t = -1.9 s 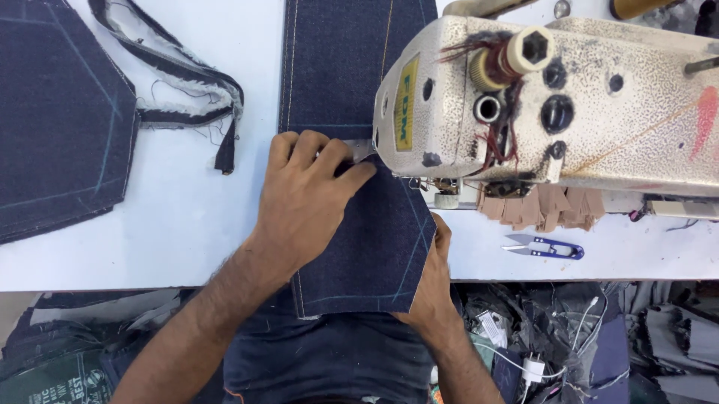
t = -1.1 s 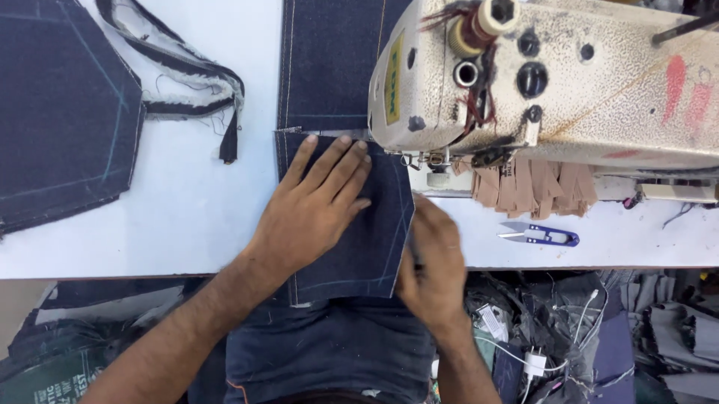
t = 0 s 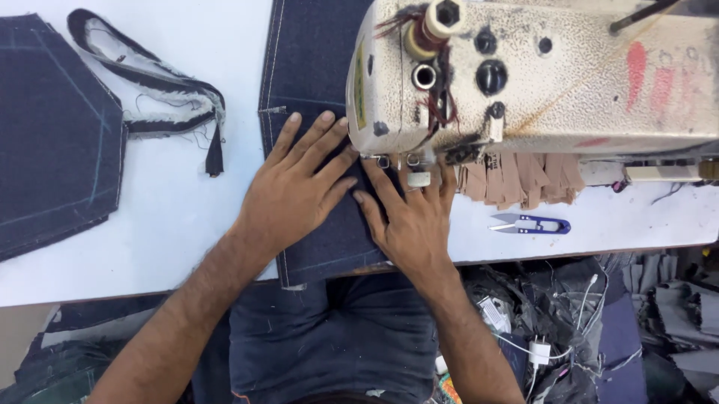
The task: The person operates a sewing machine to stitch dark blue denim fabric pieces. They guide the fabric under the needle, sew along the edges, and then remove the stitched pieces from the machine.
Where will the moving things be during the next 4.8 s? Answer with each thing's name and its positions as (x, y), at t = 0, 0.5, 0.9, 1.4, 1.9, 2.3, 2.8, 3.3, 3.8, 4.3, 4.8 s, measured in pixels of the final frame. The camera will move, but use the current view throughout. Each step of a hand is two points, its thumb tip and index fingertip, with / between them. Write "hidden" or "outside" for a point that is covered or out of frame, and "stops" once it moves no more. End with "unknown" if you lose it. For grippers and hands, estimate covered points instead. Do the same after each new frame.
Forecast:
dark blue denim pocket piece: (335, 195) (337, 196) (341, 195) (343, 190) (341, 182) (339, 181) (340, 176) (337, 160) (333, 107) (331, 76) (343, 71)
left hand: (352, 186)/(352, 146) (346, 262)/(353, 226) (350, 268)/(357, 242) (351, 253)/(352, 244) (351, 258)/(354, 242) (352, 259)/(352, 242) (357, 265)/(356, 243) (349, 250)/(354, 230) (348, 184)/(351, 170) (344, 142)/(346, 131) (347, 158)/(345, 148)
right hand: (360, 194)/(369, 160) (388, 262)/(383, 242) (391, 250)/(390, 239) (393, 247)/(394, 238) (366, 270)/(369, 252) (367, 265)/(372, 252) (372, 267)/(378, 245) (368, 268)/(375, 232) (361, 209)/(373, 175) (361, 176)/(378, 155) (444, 197)/(459, 182)

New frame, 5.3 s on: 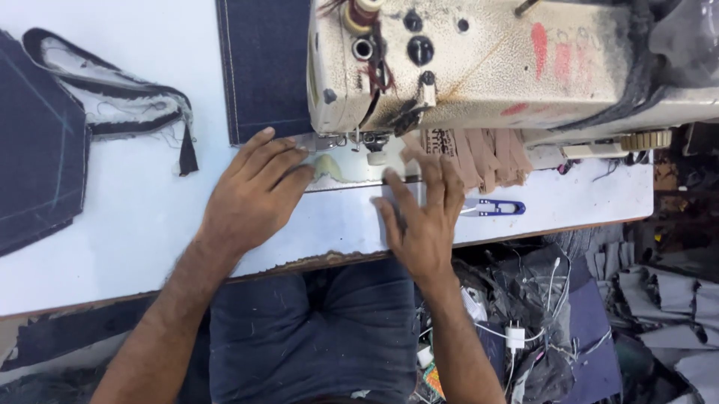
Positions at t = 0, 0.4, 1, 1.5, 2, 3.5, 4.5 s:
dark blue denim pocket piece: (36, 140) (36, 140) (36, 140) (36, 140) (36, 140) (36, 140) outside
left hand: (302, 180)/(304, 171) (303, 179)/(305, 171) (301, 179)/(303, 169) (299, 180)/(301, 170) (301, 183)/(305, 171) (306, 202)/(312, 172) outside
right hand: (382, 195)/(394, 171) (435, 126)/(446, 125) (425, 121)/(447, 112) (442, 122)/(450, 115) (415, 140)/(420, 148) (319, 223)/(318, 208) (309, 226)/(318, 197)

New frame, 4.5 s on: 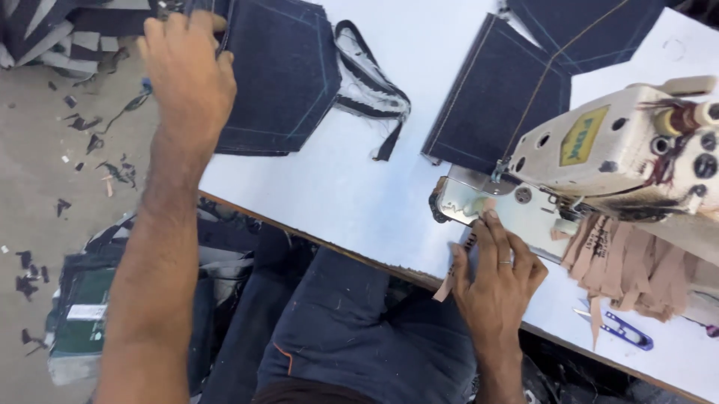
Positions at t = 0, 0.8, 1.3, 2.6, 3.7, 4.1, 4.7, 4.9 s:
dark blue denim pocket piece: (270, 79) (427, 212) (431, 225) (469, 252) (460, 241) (462, 237) (463, 222) (461, 220)
tan printed label strip: (464, 249) (466, 255) (493, 206) hidden hidden hidden hidden hidden
left hand: (226, 59)/(212, 23) (405, 201)/(410, 166) (432, 182)/(432, 166) (484, 205)/(492, 195) (482, 227)/(499, 198) (481, 223)/(499, 192) (482, 208)/(499, 180) (483, 206)/(497, 182)
right hand: (457, 246)/(479, 227) (475, 266)/(488, 220) (472, 263)/(492, 219) (465, 267)/(475, 248) (546, 262)/(543, 239) (489, 231)/(509, 205) (490, 218)/(511, 191) (492, 218)/(513, 192)

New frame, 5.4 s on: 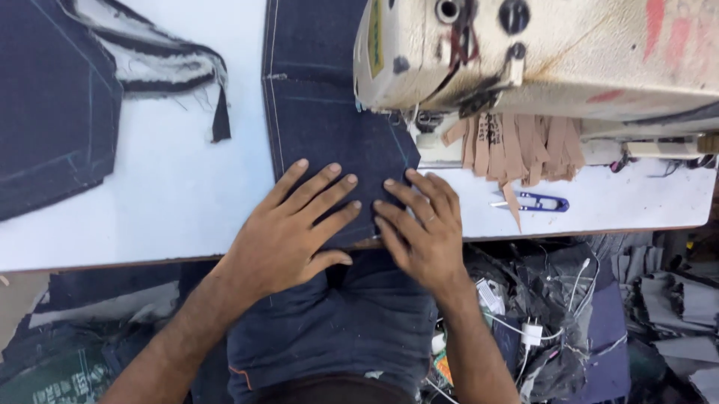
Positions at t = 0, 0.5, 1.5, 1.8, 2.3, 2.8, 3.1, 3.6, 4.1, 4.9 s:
dark blue denim pocket piece: (340, 166) (340, 161) (338, 157) (336, 157) (334, 158) (335, 156) (336, 145) (335, 113) (333, 63) (334, 26)
left hand: (347, 254)/(353, 205) (338, 249)/(350, 214) (344, 234)/(342, 224) (345, 239)/(343, 223) (345, 236)/(345, 221) (351, 246)/(350, 221) (346, 237)/(349, 216) (346, 199)/(351, 181) (343, 139)/(347, 130) (344, 96)/(340, 86)
right hand: (385, 222)/(382, 203) (383, 218)/(386, 209) (357, 255)/(365, 234) (357, 253)/(366, 233) (365, 251)/(376, 231) (369, 251)/(372, 228) (370, 251)/(371, 225) (365, 230)/(372, 194) (356, 179)/(371, 141) (384, 158)/(403, 136)

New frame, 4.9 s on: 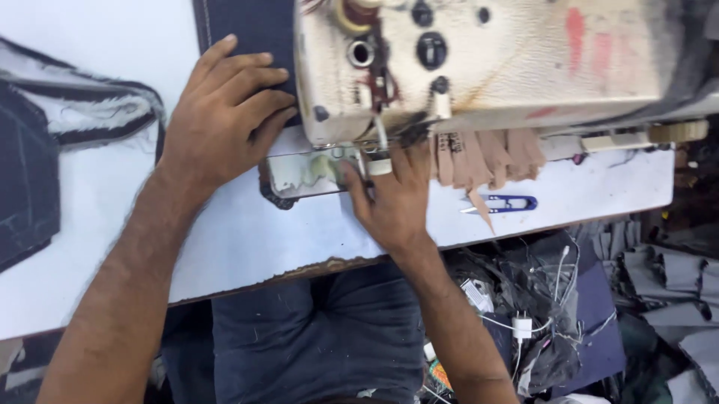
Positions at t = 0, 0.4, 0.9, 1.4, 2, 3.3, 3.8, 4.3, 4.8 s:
dark blue denim pocket piece: (267, 47) (266, 32) (264, 36) (249, 56) stops
dark blue denim pocket piece: (25, 174) (25, 174) (25, 174) (25, 174) (25, 174) (250, 222) (261, 230) (304, 276) (308, 242)
tan printed label strip: hidden hidden hidden (320, 178) (323, 239) hidden (331, 206) (313, 186) (314, 165)
left hand: (291, 115)/(285, 106) (284, 110)/(280, 99) (284, 112)/(282, 102) (322, 219)/(332, 191) (291, 199)/(306, 170) (148, 253)/(119, 215) (234, 188)/(219, 150) (274, 254)/(283, 228) (293, 183)/(297, 171)
right hand: (344, 171)/(360, 146) (438, 125)/(457, 115) (441, 123)/(454, 127) (342, 227)/(342, 208) (325, 228)/(322, 194) (325, 234)/(331, 206) (340, 240)/(328, 198) (317, 240)/(315, 202) (317, 257)/(327, 214)

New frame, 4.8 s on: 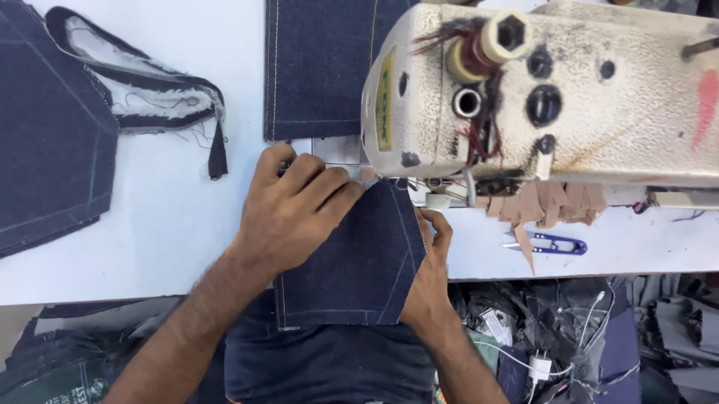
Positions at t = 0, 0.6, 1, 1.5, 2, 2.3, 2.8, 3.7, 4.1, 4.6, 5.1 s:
dark blue denim pocket piece: (346, 249) (348, 244) (347, 242) (343, 239) (345, 235) (343, 221) (339, 215) (342, 207) (344, 189) (341, 193) (340, 185)
left hand: (349, 194)/(355, 182) (350, 186)/(354, 172) (349, 178)/(355, 162) (352, 201)/(356, 182) (356, 210)/(363, 176) (357, 200)/(362, 164) (355, 195)/(362, 157) (353, 182)/(358, 155) (353, 282)/(360, 244) (351, 290)/(358, 260) (349, 278)/(352, 255)
right hand: (356, 268)/(373, 227) (361, 264)/(371, 229) (360, 263)/(373, 223) (359, 267)/(373, 227) (388, 230)/(397, 193) (370, 218)/(376, 182) (369, 210)/(376, 173) (371, 202)/(379, 173) (387, 280)/(384, 259) (386, 267)/(389, 260) (385, 258)/(389, 253)

